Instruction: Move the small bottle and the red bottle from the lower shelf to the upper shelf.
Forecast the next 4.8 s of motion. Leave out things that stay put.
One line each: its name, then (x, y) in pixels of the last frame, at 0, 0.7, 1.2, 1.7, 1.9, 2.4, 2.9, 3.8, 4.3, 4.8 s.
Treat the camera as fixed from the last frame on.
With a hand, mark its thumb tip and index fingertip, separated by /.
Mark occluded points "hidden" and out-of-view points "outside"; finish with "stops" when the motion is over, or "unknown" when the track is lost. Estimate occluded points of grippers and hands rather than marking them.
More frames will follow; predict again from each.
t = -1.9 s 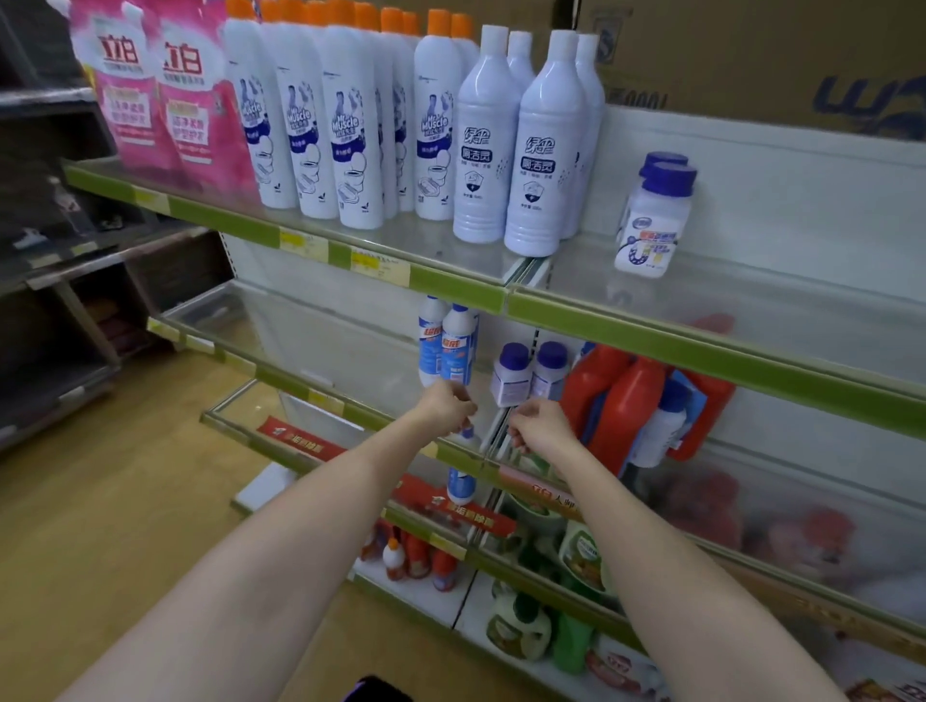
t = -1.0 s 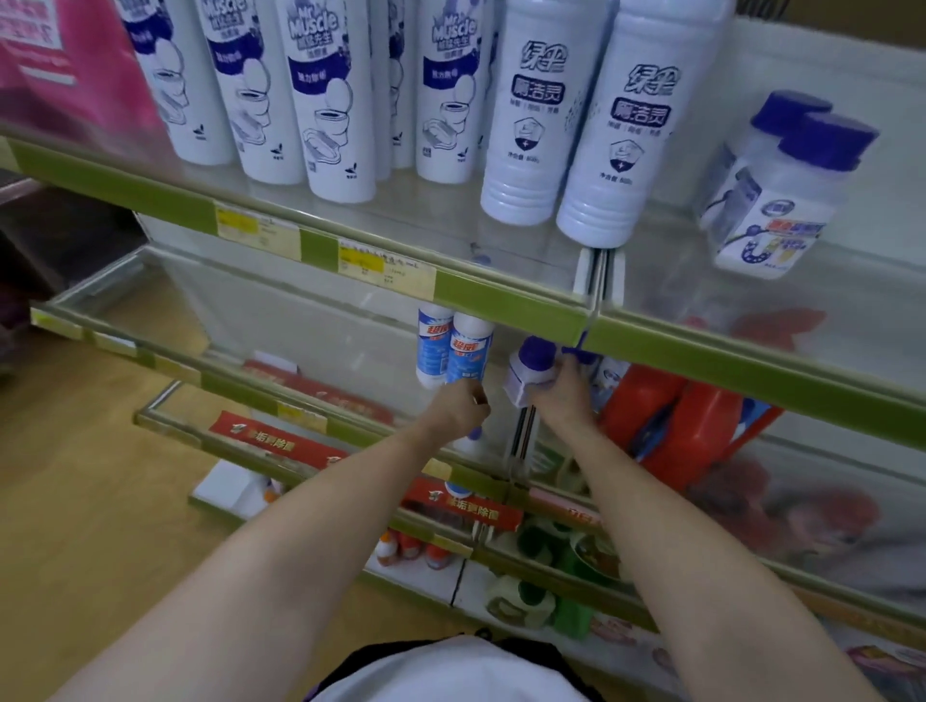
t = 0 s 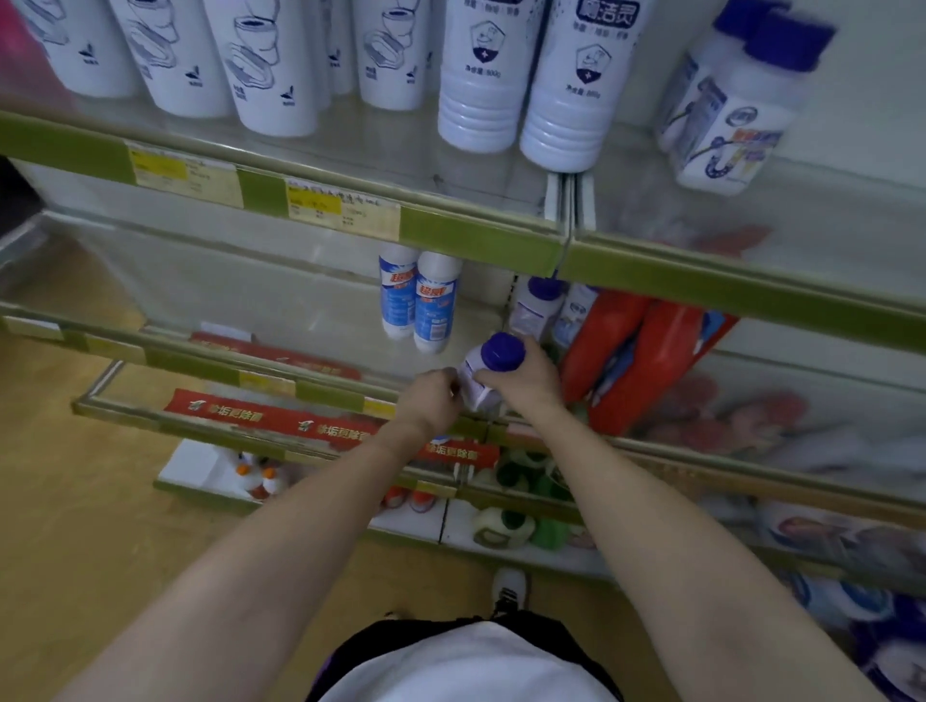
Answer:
small white bottle with purple cap: (489, 372) (583, 470) (628, 625) (641, 613) (677, 633) (664, 622) (664, 609) (875, 353) (870, 151) (821, 127)
left hand: (458, 388)/(456, 394) (512, 489)/(508, 479) (562, 619)/(556, 620) (567, 635)/(566, 627) (579, 624)/(579, 618) (594, 618)/(595, 611) (602, 595)/(597, 581) (761, 338)/(750, 335) (806, 113)/(799, 122) (799, 118)/(806, 116)
right hand: (474, 375)/(505, 341) (605, 438)/(589, 454) (663, 579)/(616, 594) (698, 607)/(648, 600) (716, 611)/(658, 603) (691, 609)/(654, 600) (706, 584)/(660, 584) (908, 347)/(880, 314) (887, 124)/(914, 104) (817, 111)/(854, 88)

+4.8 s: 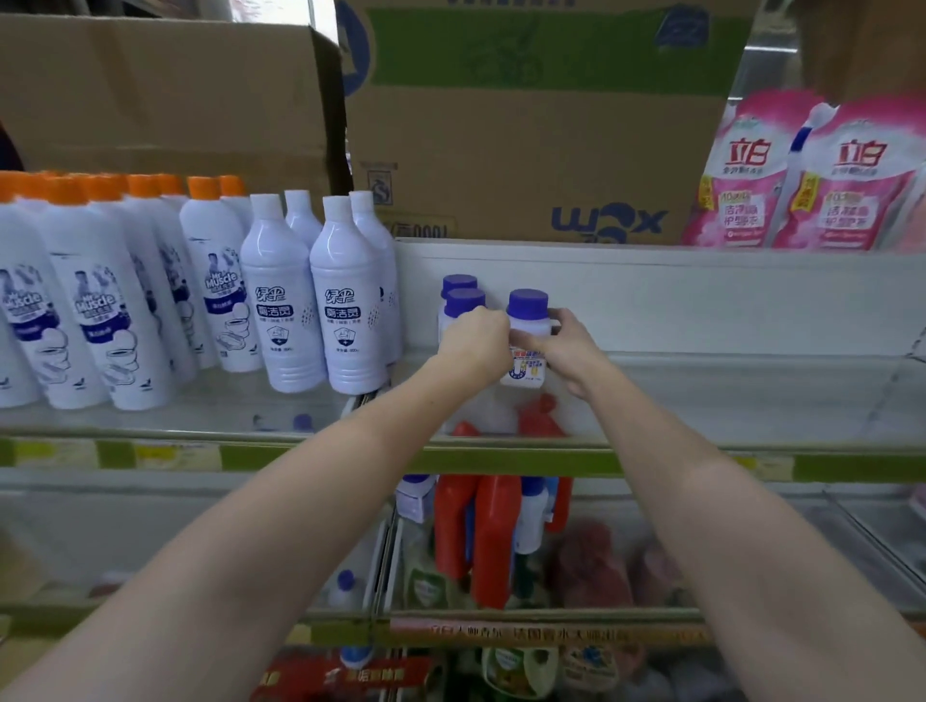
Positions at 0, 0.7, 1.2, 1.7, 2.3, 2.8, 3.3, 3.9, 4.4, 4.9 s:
small white bottle with purple cap: (525, 340) (507, 322) (511, 320) (506, 329) stops
small white bottle with purple cap: (415, 495) (415, 495) (415, 495) (415, 495) (415, 495) (415, 495) (411, 486) (391, 493) (362, 558) (360, 572)
left hand: (495, 342)/(498, 341) (501, 359)/(501, 363) (488, 377)/(490, 387) (462, 435)/(453, 443) (333, 619)/(322, 635) (334, 575)/(331, 570) (360, 537)/(359, 523) (354, 533)/(350, 523) (336, 592)/(329, 577) (333, 605)/(327, 571)
right hand: (505, 337)/(534, 317) (515, 339)/(518, 335) (515, 360)/(503, 350) (507, 425)/(508, 422) (380, 612)/(383, 608) (379, 568)/(380, 555) (394, 520)/(428, 474) (376, 480)/(396, 474) (338, 550)/(367, 524) (370, 587)/(382, 557)

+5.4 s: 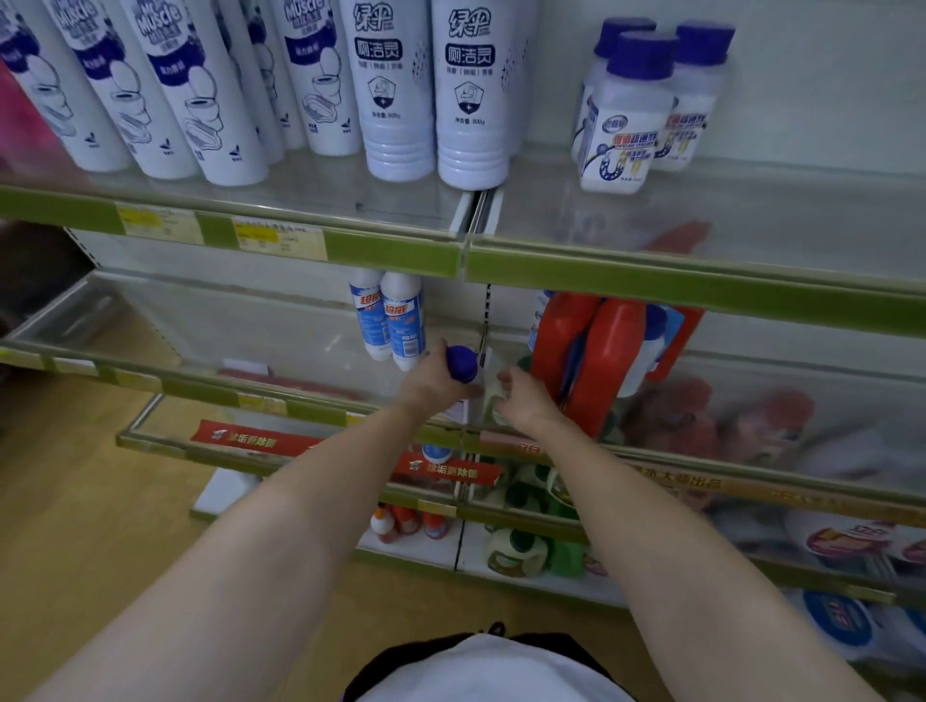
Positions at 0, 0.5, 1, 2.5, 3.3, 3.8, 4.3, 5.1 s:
small white bottle with purple cap: (459, 382) (448, 380) (413, 376) (472, 477) (643, 320) (725, 150) (703, 152) (680, 134)
left hand: (484, 393)/(453, 357) (470, 393)/(441, 358) (413, 360)/(415, 364) (451, 437)/(481, 468) (683, 351)/(666, 283) (800, 174)/(785, 60) (725, 170)/(739, 56) (676, 142)/(705, 51)
right hand: (499, 399)/(501, 374) (491, 396)/(493, 376) (453, 402)/(456, 386) (515, 514)/(518, 504) (694, 360)/(684, 355) (793, 239)/(781, 228) (777, 201)/(764, 198) (734, 199)/(734, 183)

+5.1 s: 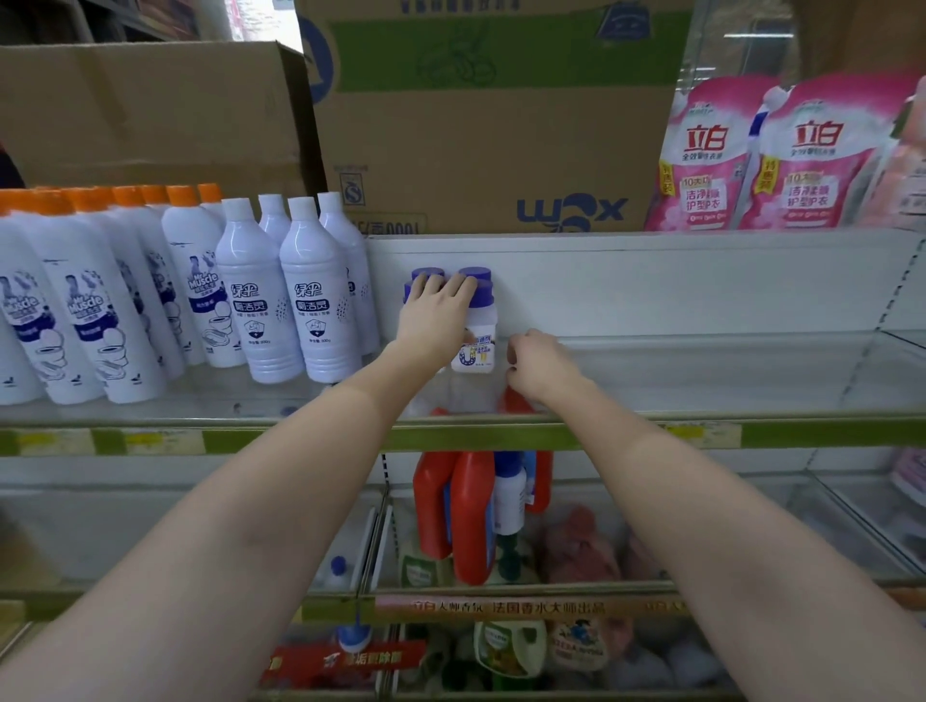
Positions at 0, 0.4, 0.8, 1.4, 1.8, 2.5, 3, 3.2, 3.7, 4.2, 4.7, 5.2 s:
slim white bottle with blue label and cap: (290, 492) (290, 492) (290, 492) (290, 492) (290, 492) (290, 492) (293, 493) (291, 490) (282, 540) (253, 689) outside outside
left hand: (465, 338)/(465, 289) (458, 351)/(460, 328) (449, 394)/(440, 397) (348, 591)/(339, 604) (299, 635)/(291, 640) (253, 546)/(254, 536) (259, 526)/(263, 516) (256, 525)/(263, 514) (241, 562)/(246, 549) (228, 687)/(255, 637) outside/(331, 687) outside
right hand: (514, 368)/(515, 357) (507, 370)/(506, 358) (505, 402)/(503, 396) (432, 616)/(433, 606) (386, 653)/(382, 647) (299, 529)/(306, 517) (280, 515)/(306, 485) (279, 518)/(309, 489) (258, 574)/(303, 534) outside/(294, 668) outside outside

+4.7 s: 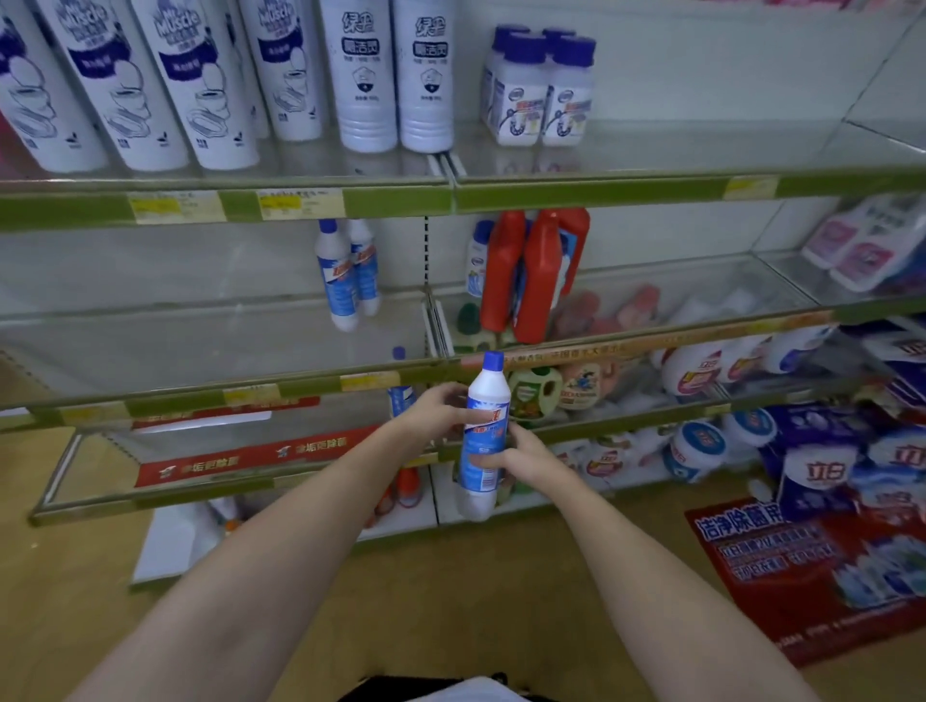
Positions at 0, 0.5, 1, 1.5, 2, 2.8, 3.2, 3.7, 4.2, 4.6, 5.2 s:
slim white bottle with blue label and cap: (483, 437) (548, 463) (565, 475) (570, 473) (571, 472) (574, 436) (596, 399) (633, 225) (655, 67) (658, 50) (613, 44)
left hand: (491, 417)/(478, 396) (553, 422)/(538, 423) (565, 427)/(533, 435) (579, 426)/(537, 427) (588, 422)/(530, 414) (587, 358)/(547, 373) (621, 342)/(587, 331) (686, 169)/(639, 153) outside outside outside
right hand: (471, 461)/(478, 428) (534, 479)/(533, 450) (554, 493)/(553, 473) (562, 500)/(551, 476) (550, 502)/(551, 486) (559, 484)/(553, 454) (583, 440)/(578, 418) (602, 280)/(628, 242) (619, 130)/(644, 106) (622, 101)/(645, 87) (593, 88)/(608, 82)

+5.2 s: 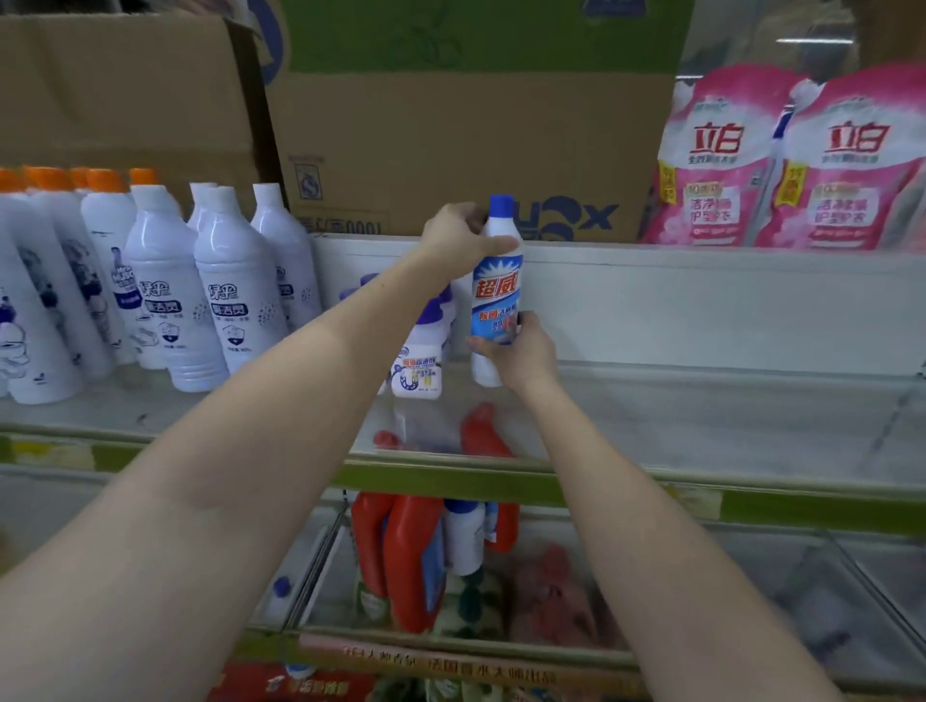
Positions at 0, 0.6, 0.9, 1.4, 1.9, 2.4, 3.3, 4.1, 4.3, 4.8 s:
slim white bottle with blue label and cap: (192, 490) (192, 490) (192, 490) (192, 490) (192, 490) (192, 490) (207, 509) (161, 519) (166, 523) (150, 524)
left hand: (516, 238)/(498, 224) (516, 234)/(499, 229) (496, 241)/(487, 246) (406, 327)/(393, 337) (187, 534)/(165, 550) (29, 622)/(30, 632) (156, 526)/(185, 501) (98, 544)/(139, 523) (112, 536)/(124, 537) (111, 542)/(121, 528)
right hand: (468, 337)/(503, 328) (471, 331)/(515, 323) (482, 330)/(522, 322) (459, 371)/(461, 368) (247, 545)/(251, 544) (133, 615)/(140, 608) (200, 537)/(226, 506) (135, 572)/(174, 534) (134, 576)/(178, 537) (123, 575)/(169, 533)

